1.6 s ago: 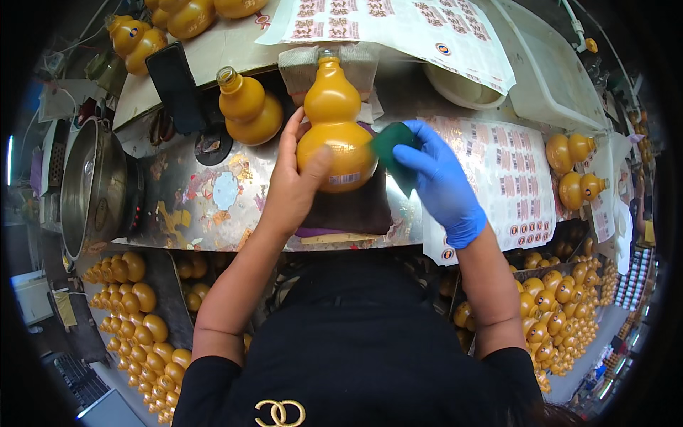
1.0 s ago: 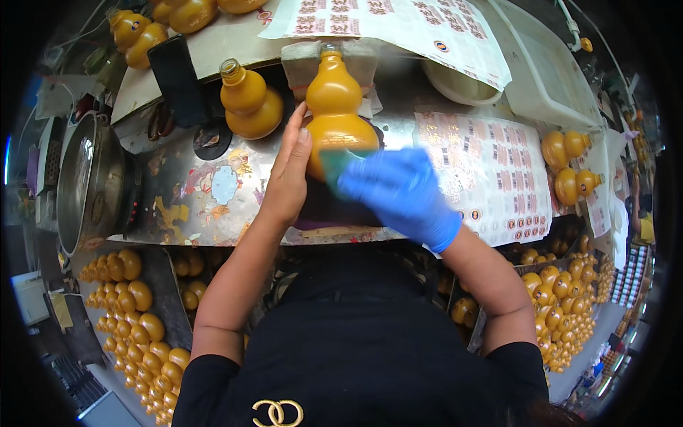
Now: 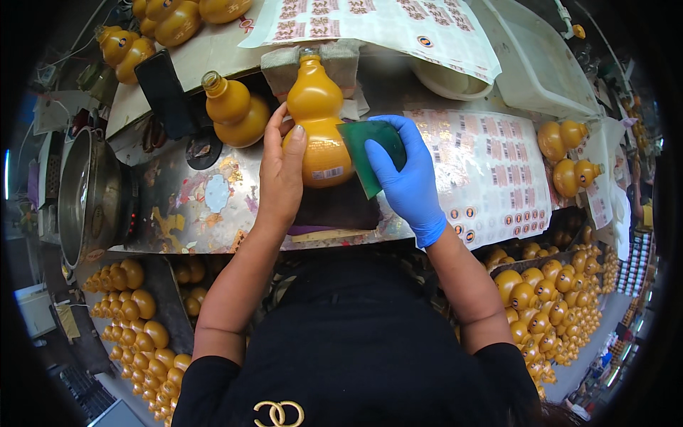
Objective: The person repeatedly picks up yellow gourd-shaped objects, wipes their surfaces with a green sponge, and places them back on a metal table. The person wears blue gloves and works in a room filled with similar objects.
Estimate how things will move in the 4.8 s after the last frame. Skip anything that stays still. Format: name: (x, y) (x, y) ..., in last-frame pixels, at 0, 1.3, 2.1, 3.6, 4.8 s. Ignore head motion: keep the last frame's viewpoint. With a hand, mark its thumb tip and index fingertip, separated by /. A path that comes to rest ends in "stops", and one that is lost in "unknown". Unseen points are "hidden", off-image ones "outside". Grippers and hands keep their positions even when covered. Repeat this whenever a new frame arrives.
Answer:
flat green sponge pad: (370, 153) (343, 206) (394, 56) (390, 247) (389, 211)
gold lettering decal: (360, 5) (360, 5) (364, 4) (330, 153) (325, 144)
left hand: (299, 126)/(293, 104) (290, 150)/(266, 107) (330, 183)/(306, 129) (317, 166)/(291, 108) (310, 162)/(291, 113)
right hand: (368, 148)/(376, 123) (357, 215)/(348, 205) (386, 20)/(377, 16) (354, 180)/(382, 137) (349, 156)/(350, 130)

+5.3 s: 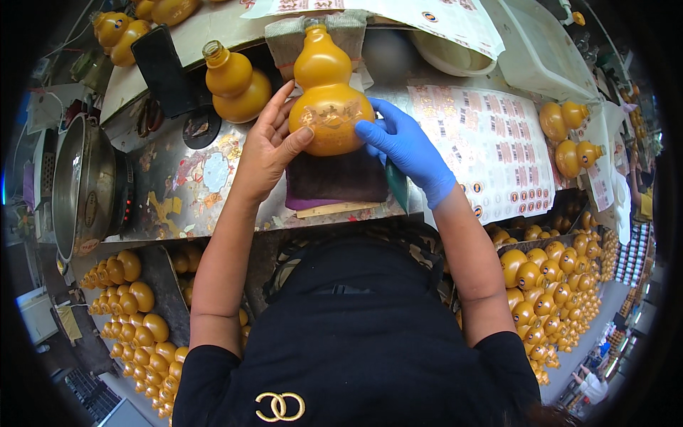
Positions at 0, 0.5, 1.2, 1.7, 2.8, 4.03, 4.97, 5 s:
flat green sponge pad: (397, 184) (403, 144) (386, 179) (402, 140) (326, 153) (407, 155) (400, 149) (400, 149)
left hand: (314, 129)/(292, 86) (305, 119)/(300, 87) (315, 134)/(301, 96) (298, 125)/(292, 88) (303, 112)/(305, 90) (312, 112)/(303, 89) (341, 109)/(307, 73) (341, 108)/(307, 72)
right hand: (355, 125)/(355, 104) (430, 116)/(407, 113) (349, 130)/(362, 114) (404, 128)/(400, 115) (330, 177)/(312, 165) (374, 103)/(366, 107) (354, 99)/(346, 113) (354, 99)/(346, 113)

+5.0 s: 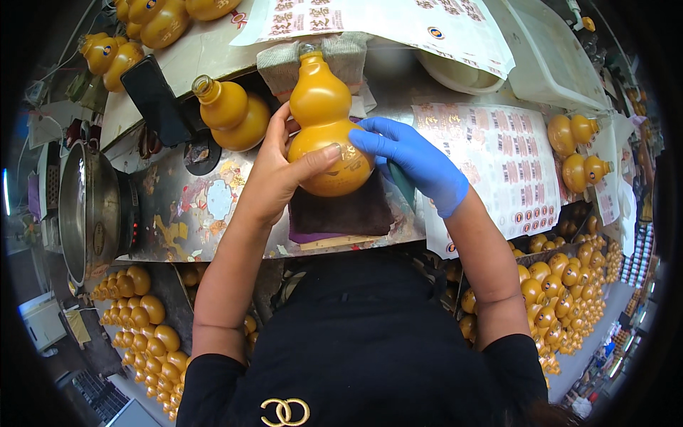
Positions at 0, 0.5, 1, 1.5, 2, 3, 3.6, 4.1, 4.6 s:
flat green sponge pad: (402, 184) (403, 188) (403, 188) (400, 189) (396, 204) (395, 190) (398, 189) (397, 164) (370, 121)
left hand: (340, 149)/(306, 101) (309, 146)/(307, 121) (292, 137)/(298, 116) (321, 121)/(290, 93) (292, 142)/(301, 121) (290, 129)/(308, 116) (287, 141)/(305, 124) (289, 144)/(293, 115) (301, 153)/(297, 114)
right hand: (354, 135)/(347, 142) (345, 144)/(345, 142) (359, 126)/(350, 144) (362, 126)/(345, 145) (358, 140)/(346, 144) (364, 125)/(345, 149) (362, 126)/(346, 149) (405, 122)/(384, 128) (361, 122)/(377, 99)

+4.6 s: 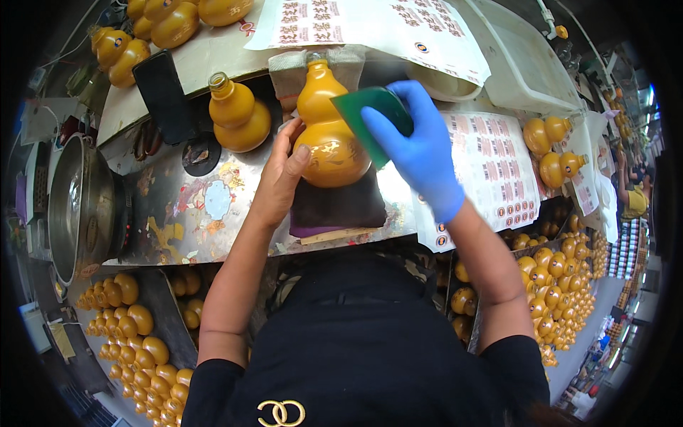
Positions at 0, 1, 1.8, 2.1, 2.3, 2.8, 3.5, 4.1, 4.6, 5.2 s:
flat green sponge pad: (370, 120) (381, 147) (353, 164) (298, 192) (318, 189) (352, 153) (390, 115) (441, 145) (430, 143) (390, 141)
round logo decal: (420, 47) (420, 47) (420, 47) (420, 47) (420, 47) (420, 47) (420, 47) (429, 69) (383, 81) (327, 102)
left hand: (308, 147)/(300, 116) (288, 129)/(302, 120) (335, 182)/(289, 112) (328, 171)/(304, 116) (331, 175)/(304, 118) (331, 182)/(299, 118) (329, 190)/(278, 125) (331, 187)/(283, 128) (272, 113)/(282, 99) (301, 93)/(318, 88)
right hand: (364, 119)/(376, 101) (374, 144)/(394, 127) (358, 184)/(353, 157) (309, 214)/(292, 195) (328, 199)/(319, 172) (345, 136)/(316, 122) (414, 94)/(396, 95) (440, 87)/(438, 80) (392, 75)/(392, 86) (334, 85)/(349, 90)

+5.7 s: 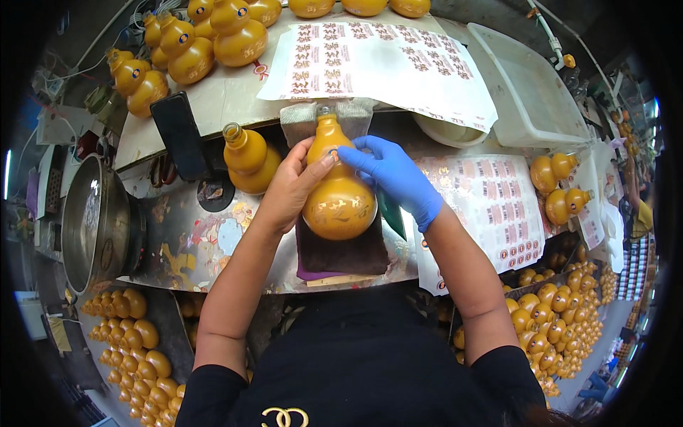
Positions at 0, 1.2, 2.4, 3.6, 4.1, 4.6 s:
flat green sponge pad: (391, 211) (393, 216) (390, 216) (391, 215) (395, 197) (353, 147)
left hand: (330, 154)/(330, 140) (327, 153)/(333, 142) (318, 146)/(333, 142) (324, 141)/(339, 141) (308, 141)/(331, 144) (346, 168)/(337, 142)
right hand: (342, 154)/(346, 157) (338, 157)/(350, 161) (343, 149)/(348, 160) (341, 146)/(348, 160) (384, 128)/(367, 160) (354, 151)/(349, 126)

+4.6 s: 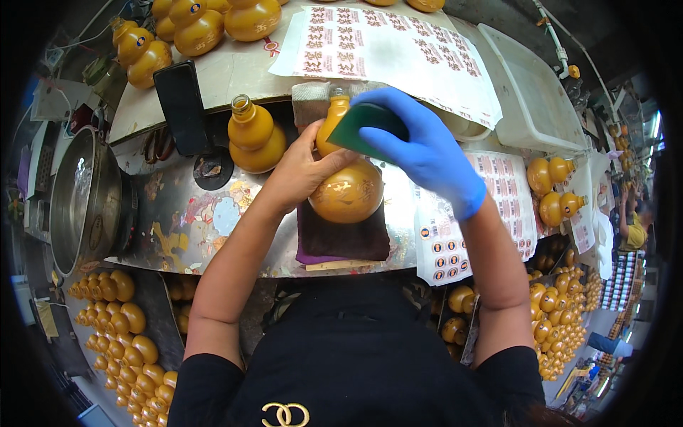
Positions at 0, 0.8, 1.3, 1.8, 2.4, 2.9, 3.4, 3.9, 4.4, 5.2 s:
yellow gourd-shaped bottle: (345, 168) (345, 169) (345, 166) (344, 168) (345, 167) (351, 182) (135, 137) (126, 99) (111, 112) (111, 112)
flat green sponge pad: (366, 129) (351, 92) (351, 169) (364, 115) (347, 164) (418, 133) (440, 171) (424, 178) (408, 172) (412, 215)
round logo decal: (341, 139) (343, 137) (345, 136) (342, 137) (344, 137) (356, 166) (140, 139) (129, 88) (103, 104) (103, 104)
yellow gourd-shaped bottle: (128, 317) (128, 317) (128, 317) (128, 317) (128, 317) (128, 317) (128, 317) (128, 317) (128, 317) (108, 328)
left hand: (356, 150)/(345, 125) (326, 132)/(341, 122) (329, 118)/(346, 125) (323, 119)/(347, 124) (322, 111)/(349, 119) (346, 122)/(349, 131) (93, 114)/(103, 95) (109, 68)/(105, 77) (86, 236)/(73, 228) (95, 333)/(95, 334)
right hand: (368, 134)/(363, 108) (353, 99)/(346, 78) (371, 173)/(350, 168) (366, 110)/(369, 99) (369, 175)/(348, 165) (415, 128)/(416, 115) (445, 169)/(443, 156) (430, 175)/(427, 163) (424, 155)/(410, 159) (415, 173)/(409, 194)

